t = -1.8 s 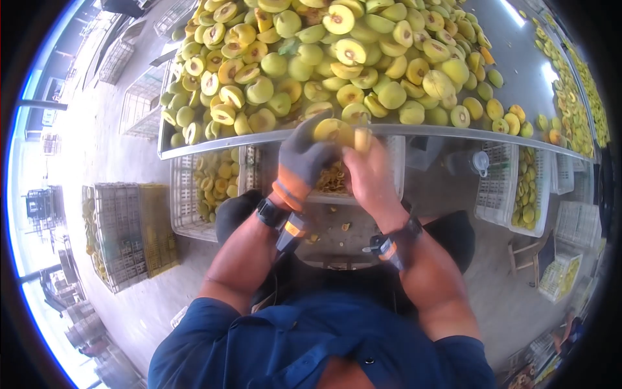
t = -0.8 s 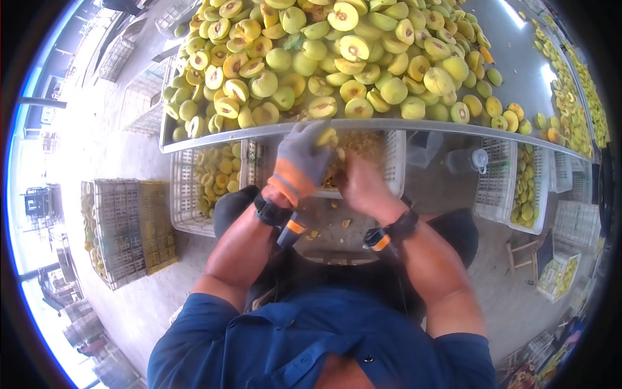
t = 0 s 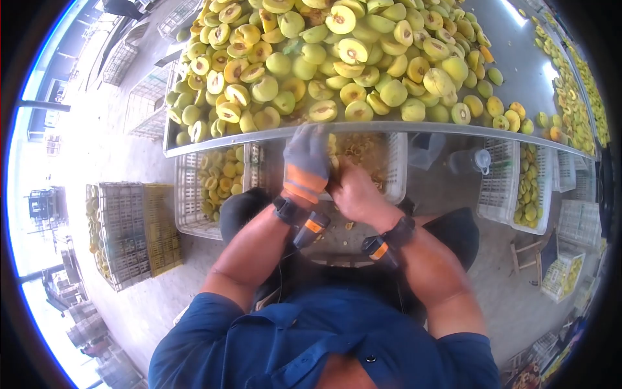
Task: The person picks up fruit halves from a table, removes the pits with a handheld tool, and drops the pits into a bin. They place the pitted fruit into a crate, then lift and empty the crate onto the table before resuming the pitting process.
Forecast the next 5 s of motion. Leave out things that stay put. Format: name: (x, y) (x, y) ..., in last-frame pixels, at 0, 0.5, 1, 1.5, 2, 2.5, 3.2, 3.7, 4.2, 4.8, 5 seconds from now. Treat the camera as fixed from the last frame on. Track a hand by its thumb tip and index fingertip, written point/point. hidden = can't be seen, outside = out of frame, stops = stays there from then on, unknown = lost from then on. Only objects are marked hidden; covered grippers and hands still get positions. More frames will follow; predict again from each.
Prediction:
wooden-handled pitting tool: (335, 163) (334, 184) (335, 200) (353, 185) (354, 150) (357, 148) (351, 154) (342, 174) (340, 193) (351, 175) (340, 177)
yellow-green fruit half: (331, 144) (336, 164) (337, 174) hidden hidden hidden hidden hidden hidden hidden hidden
yellow-green fruit half: (323, 111) (323, 111) (323, 111) (323, 111) (323, 111) (332, 107) (340, 137) (332, 151) (344, 167) hidden hidden
left hand: (321, 140)/(322, 125) (338, 145)/(341, 144) (335, 161)/(343, 151) (216, 143)/(213, 140) (325, 109)/(307, 104) (332, 109)/(316, 97) (328, 134)/(325, 134) (322, 129)/(321, 123) (342, 152)/(344, 138) (205, 134)/(201, 132) (257, 101)/(242, 84)
right hand: (326, 182)/(327, 174) (322, 204)/(322, 204) (323, 215)/(327, 225) (343, 200)/(347, 207) (342, 164)/(343, 164) (351, 158)/(351, 151) (347, 172)/(345, 167) (333, 191)/(330, 183) (329, 213)/(329, 217) (340, 192)/(341, 195) (332, 194)/(333, 195)

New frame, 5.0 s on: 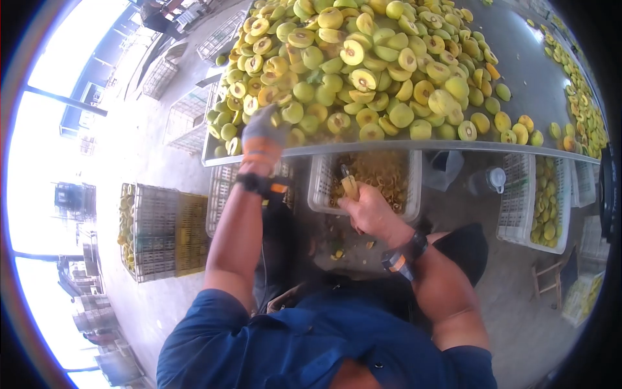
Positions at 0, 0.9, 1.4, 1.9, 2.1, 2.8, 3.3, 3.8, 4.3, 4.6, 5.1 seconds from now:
wooden-handled pitting tool: (350, 187) (359, 174) (351, 188) (355, 180) (351, 183) (349, 193) (347, 197) (334, 206) (356, 188) (363, 166) (361, 168)
yellow-green fruit half: hidden (341, 153) (334, 167) (340, 169) (340, 168) (342, 170) (348, 175) (339, 176) hidden hidden hidden
left hand: (284, 122)/(273, 108) (338, 162)/(340, 154) (335, 166)/(333, 146) (327, 149)/(339, 150) (328, 149)/(338, 153) (333, 157)/(337, 146) (345, 172)/(349, 152) (336, 166)/(338, 154) (214, 170)/(215, 167) (295, 126)/(292, 117) (342, 126)/(335, 111)
right hand: (342, 200)/(344, 202) (355, 186)/(360, 178) (350, 201)/(358, 193) (357, 196)/(363, 189) (351, 198)/(356, 189) (339, 210)/(335, 203) (339, 214)/(339, 218) (326, 221)/(327, 224) (348, 197)/(355, 206) (352, 177)/(356, 185) (352, 178)/(352, 182)

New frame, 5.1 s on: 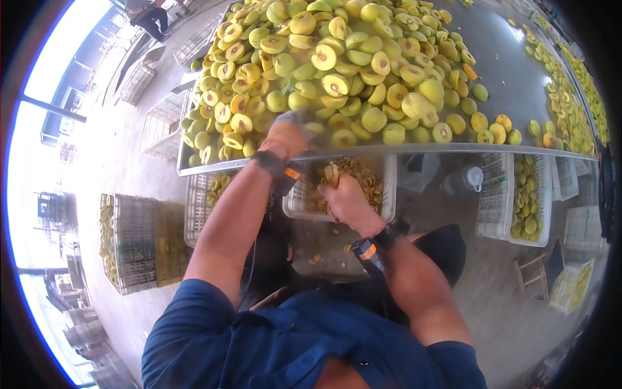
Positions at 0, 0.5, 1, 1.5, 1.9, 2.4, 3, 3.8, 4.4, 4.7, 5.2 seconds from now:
wooden-handled pitting tool: (332, 175) (338, 180) (349, 169) (339, 179) (335, 185) (334, 184) (322, 203) (321, 195) (321, 185) (330, 181) (329, 183)
yellow-green fruit half: (313, 129) (320, 158) (326, 167) (322, 163) (324, 165) (324, 165) (320, 178) hidden hidden hidden hidden
yellow-green fruit half: hidden hidden hidden hidden hidden hidden hidden hidden (290, 144) (315, 158) (317, 163)
left hand: (313, 133)/(307, 117) (318, 168)/(318, 148) (328, 178)/(323, 159) (323, 168)/(317, 154) (319, 171)/(317, 156) (312, 153)/(311, 144) (319, 172)/(318, 160) (253, 146)/(244, 140) (286, 150)/(291, 127) (309, 168)/(310, 147) (318, 159)/(315, 146)
right hand: (324, 185)/(324, 189) (332, 190)/(340, 183) (339, 177)/(345, 172) (338, 196)/(343, 188) (331, 201)/(328, 196) (329, 197)/(328, 189) (315, 220)/(318, 224) (313, 209)/(317, 211) (315, 198)/(312, 188) (323, 195)/(322, 186) (324, 198)/(322, 189)

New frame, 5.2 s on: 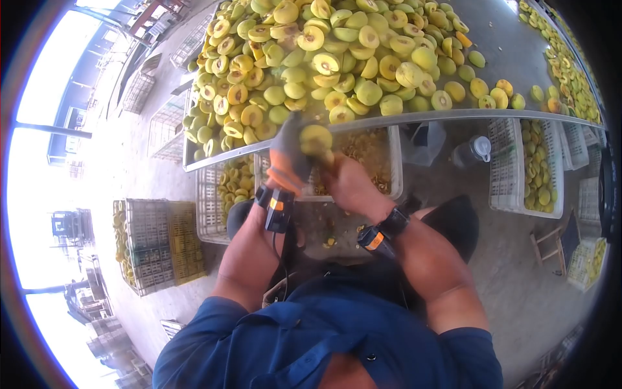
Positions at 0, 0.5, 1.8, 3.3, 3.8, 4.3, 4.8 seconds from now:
wooden-handled pitting tool: (328, 159) (333, 157) (323, 167) (324, 167) (325, 170) (332, 184) (327, 180)
yellow-green fruit half: hidden hidden hidden (310, 144) (320, 147) (297, 153) hidden
left hand: (315, 136)/(311, 124) (325, 144)/(322, 125) (278, 100)/(270, 83) (317, 141)/(322, 129) (316, 143)/(313, 126) (298, 148)/(302, 137) (229, 152)/(222, 146)
right hand: (323, 173)/(322, 166) (328, 174)/(327, 170) (316, 180)/(320, 186) (320, 182)/(316, 183) (320, 189)/(318, 190) (328, 201)/(328, 200) (326, 194)/(332, 188)

